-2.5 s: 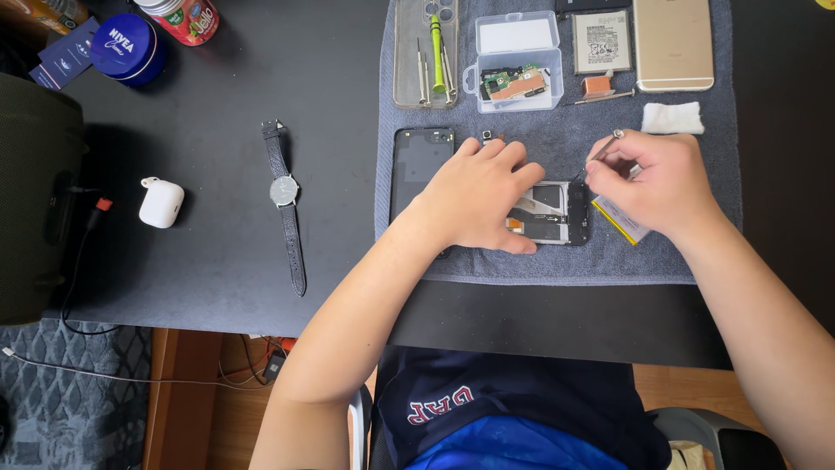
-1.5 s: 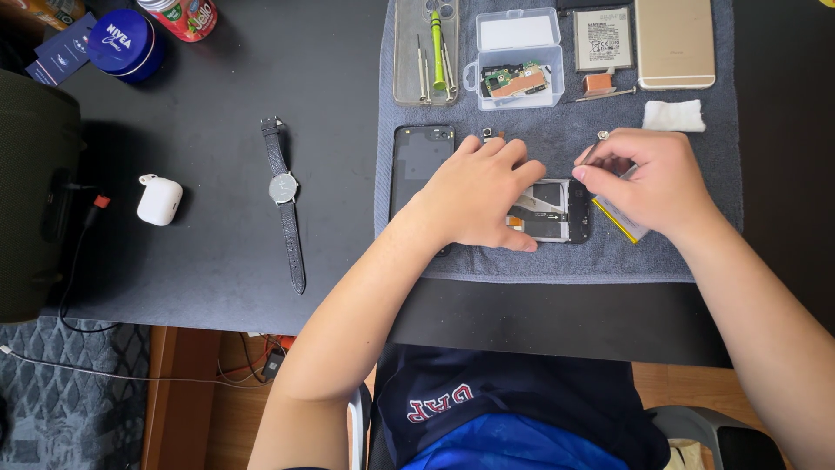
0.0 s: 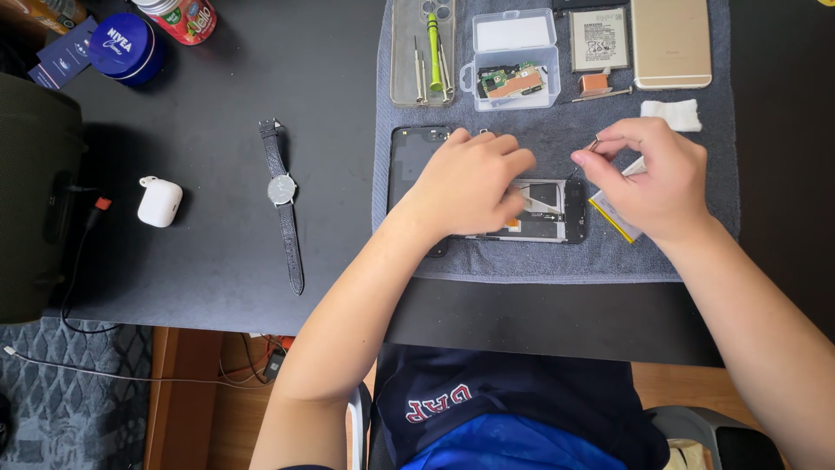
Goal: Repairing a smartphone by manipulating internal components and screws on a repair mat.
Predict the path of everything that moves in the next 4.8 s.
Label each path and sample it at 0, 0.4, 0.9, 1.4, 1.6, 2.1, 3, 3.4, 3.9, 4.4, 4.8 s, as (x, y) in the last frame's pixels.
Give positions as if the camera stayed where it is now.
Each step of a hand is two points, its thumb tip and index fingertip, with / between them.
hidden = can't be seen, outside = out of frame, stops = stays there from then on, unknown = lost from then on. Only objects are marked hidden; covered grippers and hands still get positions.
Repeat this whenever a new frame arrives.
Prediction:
left hand: (514, 192)/(509, 179) (529, 203)/(524, 179) (526, 227)/(535, 165) (529, 239)/(541, 165) (524, 252)/(543, 166) stops
right hand: (576, 151)/(607, 138) (586, 147)/(604, 137) (587, 148)/(606, 139) (590, 144)/(605, 129) (585, 143)/(610, 134) (586, 146)/(603, 132) (589, 144)/(603, 133) (587, 145)/(601, 139) (587, 145)/(597, 135) (589, 145)/(598, 135) (594, 138)/(597, 132)

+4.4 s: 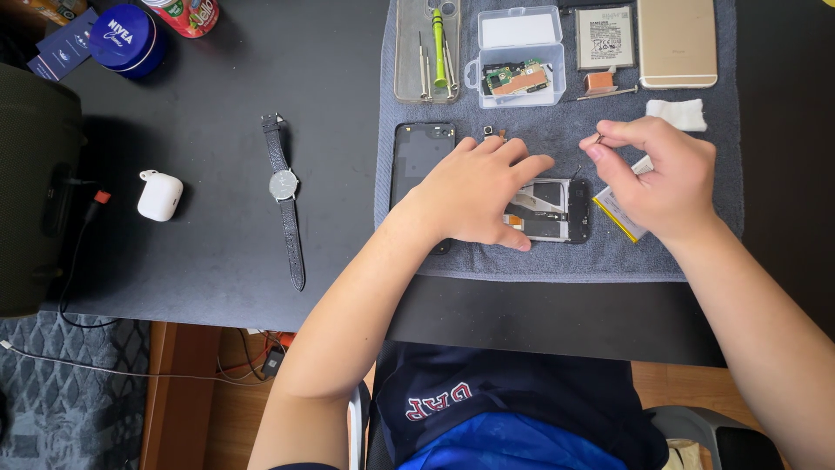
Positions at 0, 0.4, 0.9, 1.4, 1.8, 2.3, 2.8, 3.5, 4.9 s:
thin silver precision screwdriver: (591, 150) (592, 149) (589, 149) (588, 148) (589, 150) (591, 149) (589, 149) (590, 150) (607, 139)
left hand: (524, 250)/(549, 165) (525, 250)/(550, 166) (525, 250)/(549, 166) (525, 250)/(549, 166) (526, 250)/(550, 164) (525, 250)/(550, 165) (525, 250)/(549, 166) (525, 250)/(549, 166) (544, 211)/(551, 163)
right hand: (594, 143)/(604, 133) (599, 136)/(603, 129) (594, 144)/(600, 126) (603, 140)/(600, 129) (589, 146)/(601, 126) (592, 144)/(603, 126) (591, 145)/(602, 126) (591, 146)/(601, 127) (612, 132)/(624, 105)

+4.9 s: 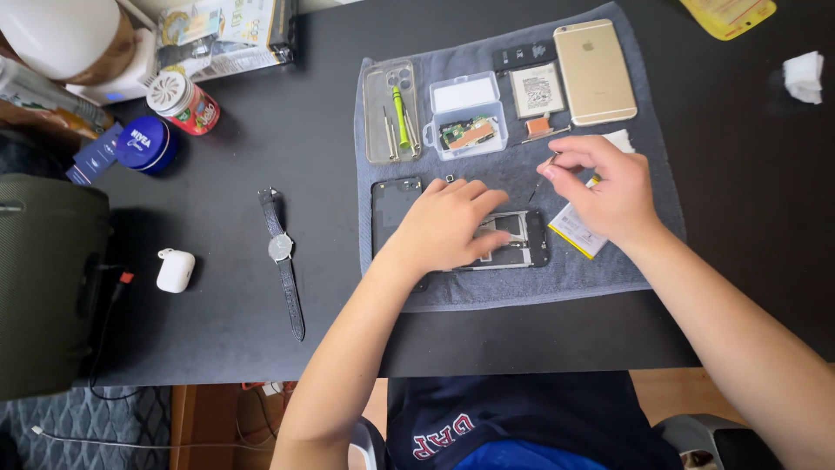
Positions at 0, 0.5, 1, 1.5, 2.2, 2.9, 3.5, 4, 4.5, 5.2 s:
thin silver precision screwdriver: (544, 174) (560, 172) (562, 174) (561, 167) (560, 169) (560, 173) (558, 175) (557, 176) (561, 173) (554, 178)
left hand: (504, 240)/(504, 198) (514, 208)/(513, 209) (530, 202)/(529, 215) (533, 201)/(536, 214) (527, 217)/(528, 213) (529, 209)/(532, 213) (523, 206)/(524, 211) (536, 231)/(537, 231) (487, 125)/(485, 126) (519, 280)/(512, 207)
right hand: (548, 167)/(551, 145) (562, 154)/(557, 142) (564, 153)/(559, 143) (561, 154)/(560, 141) (566, 150)/(562, 139) (565, 153)/(560, 140) (566, 153)/(559, 140) (566, 154)/(558, 140) (568, 154)/(560, 142) (557, 169)/(558, 151)

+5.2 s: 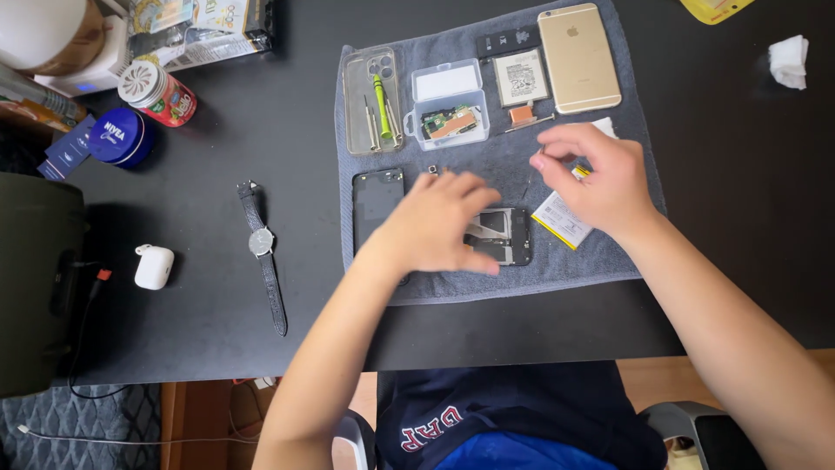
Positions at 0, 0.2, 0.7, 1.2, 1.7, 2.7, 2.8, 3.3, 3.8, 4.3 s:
right hand: (540, 159)/(540, 140) (533, 168)/(532, 152) (534, 162)/(530, 150) (535, 163)/(532, 151) (534, 163)/(535, 152) (529, 168)/(540, 160) (530, 168)/(539, 159) (524, 163)/(538, 163) (524, 163)/(533, 152) (519, 169)/(531, 151)

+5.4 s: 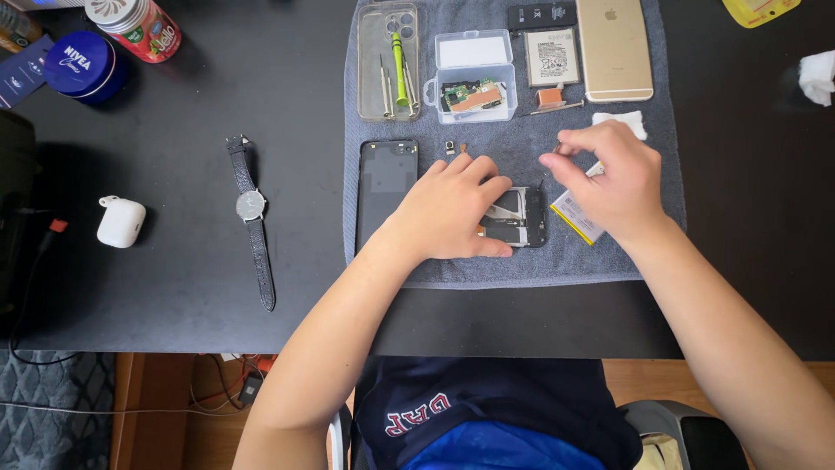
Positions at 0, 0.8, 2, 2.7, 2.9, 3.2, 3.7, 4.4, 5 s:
thin silver precision screwdriver: (555, 157) (551, 158) (554, 155) (555, 157) (557, 158) (555, 161) (561, 155) (568, 145) (583, 135)
left hand: (511, 255)/(504, 189) (513, 255)/(504, 188) (513, 255)/(504, 188) (512, 256)/(504, 189) (511, 256)/(504, 190) (512, 256)/(503, 189) (512, 254)/(505, 187) (529, 183)/(530, 188) (542, 179)/(543, 193)
right hand: (548, 152)/(560, 135) (549, 154)/(556, 140) (556, 151)/(559, 136) (551, 154)/(555, 137) (558, 150)/(563, 133) (558, 154)/(554, 139) (560, 150)/(561, 128) (569, 144)/(568, 128) (579, 134)/(578, 117)

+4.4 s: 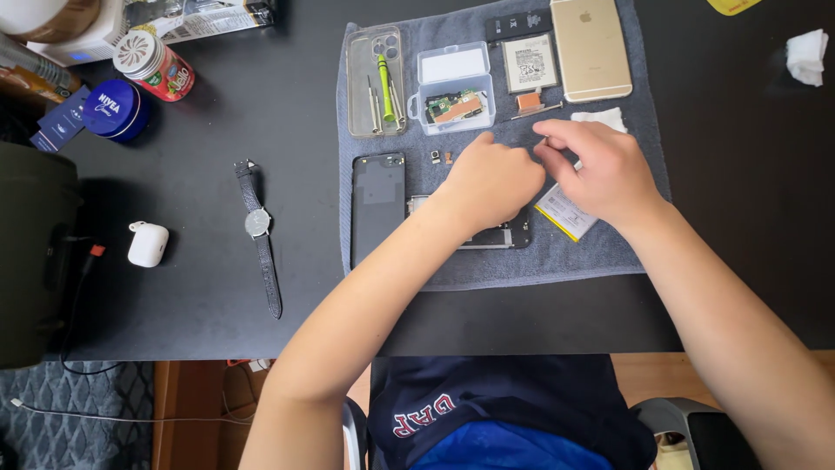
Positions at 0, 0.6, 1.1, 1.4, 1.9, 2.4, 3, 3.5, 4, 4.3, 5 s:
thin silver precision screwdriver: (543, 146) (556, 136) (556, 134) (558, 133) (556, 134) (556, 134) (555, 139) (529, 166) (531, 157) stops
left hand: (515, 185)/(516, 190) (527, 180)/(530, 193) (523, 188)/(536, 183) (523, 189)/(538, 186) (521, 200)/(531, 186) (523, 202)/(533, 189) (516, 194)/(522, 185) (498, 260)/(500, 197) (518, 247)/(502, 186) stops
right hand: (545, 145)/(540, 131) (552, 136)/(549, 120) (555, 135)/(548, 118) (556, 131)/(551, 114) (558, 131)/(550, 114) (558, 130)/(549, 115) (558, 131)/(550, 116) (532, 157)/(538, 140) (529, 148)/(538, 135) (534, 146)/(542, 133) (527, 150)/(547, 138)

